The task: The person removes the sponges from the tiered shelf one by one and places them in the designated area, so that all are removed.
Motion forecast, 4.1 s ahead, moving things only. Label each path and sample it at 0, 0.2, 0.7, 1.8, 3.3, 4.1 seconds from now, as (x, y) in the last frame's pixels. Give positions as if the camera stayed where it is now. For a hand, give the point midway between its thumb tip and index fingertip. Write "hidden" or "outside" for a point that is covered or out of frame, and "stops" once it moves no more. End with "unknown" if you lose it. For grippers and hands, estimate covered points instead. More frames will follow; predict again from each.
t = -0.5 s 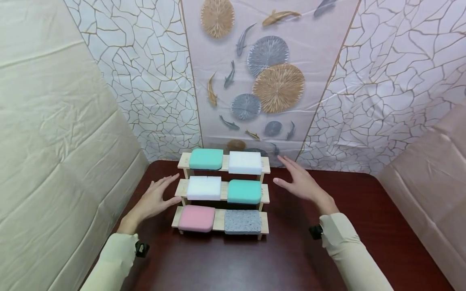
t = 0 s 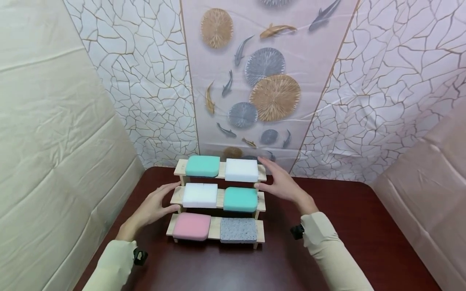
white rectangular sponge: (242, 170) (242, 170) (242, 171) (265, 173) (289, 178) (286, 192)
right hand: (260, 171) (256, 170) (254, 171) (276, 174) (302, 181) (298, 192)

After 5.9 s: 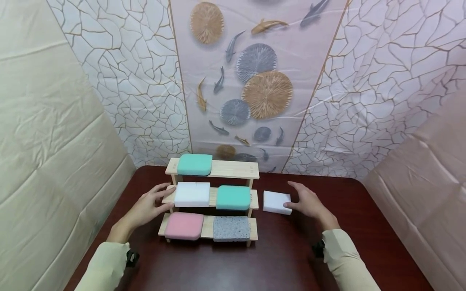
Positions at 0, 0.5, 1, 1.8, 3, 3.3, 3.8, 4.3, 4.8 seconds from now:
teal rounded sponge: (194, 164) (194, 164) (194, 164) (194, 164) (194, 164) (194, 164) (194, 166) (206, 166) (225, 166)
right hand: (290, 192) (282, 182) (271, 174) (252, 169) (216, 163) (209, 162) (206, 163) (217, 163) (235, 164)

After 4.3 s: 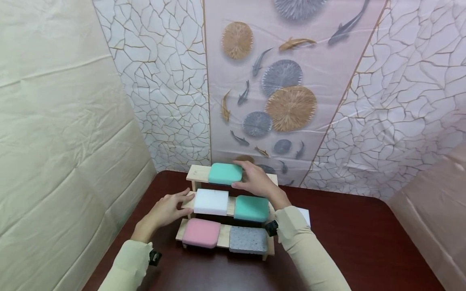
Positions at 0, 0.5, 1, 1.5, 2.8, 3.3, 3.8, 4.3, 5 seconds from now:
teal rounded sponge: (226, 174) (245, 175) (260, 177) (269, 179) (297, 188) (305, 194) (315, 200) (323, 207) (331, 217)
right hand: (237, 172) (255, 173) (271, 178) (280, 180) (309, 190) (316, 194) (326, 201) (334, 206) (341, 216)

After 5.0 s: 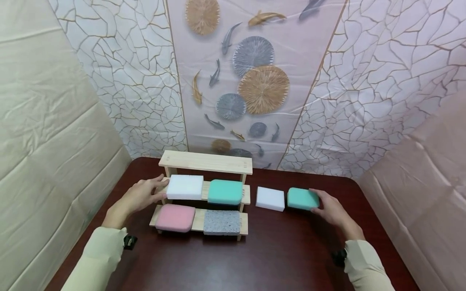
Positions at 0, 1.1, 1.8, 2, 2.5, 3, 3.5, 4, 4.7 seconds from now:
teal rounded sponge: (225, 192) (225, 192) (225, 192) (225, 192) (225, 192) (225, 192) (225, 192) (231, 194) (255, 196)
right hand: (313, 198) (309, 201) (294, 191) (288, 188) (266, 183) (249, 187) (239, 188) (243, 194) (268, 198)

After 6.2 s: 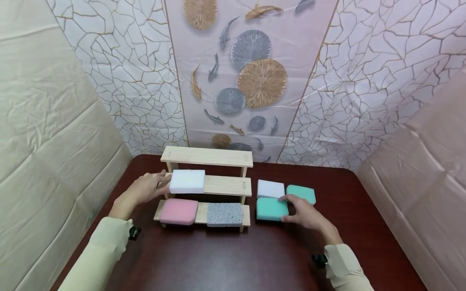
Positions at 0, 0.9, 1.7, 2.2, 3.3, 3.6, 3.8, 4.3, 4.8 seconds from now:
right hand: (284, 207) (283, 211) (276, 198) (261, 192) (228, 184) (221, 182) (217, 180) (208, 179) (204, 179)

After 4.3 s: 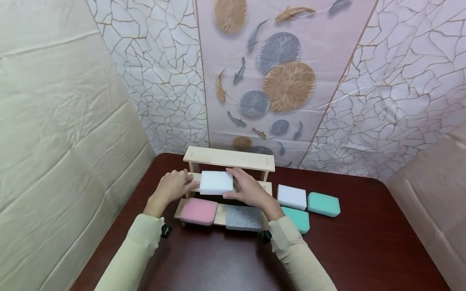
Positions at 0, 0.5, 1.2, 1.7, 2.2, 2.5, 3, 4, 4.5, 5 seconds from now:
white rectangular sponge: (216, 183) (217, 183) (217, 184) (231, 186) (243, 188) (250, 188) (263, 190) (293, 198) (306, 207) (322, 210)
right hand: (229, 181) (225, 181) (223, 182) (237, 185) (249, 186) (255, 187) (269, 189) (297, 200) (310, 207) (327, 210)

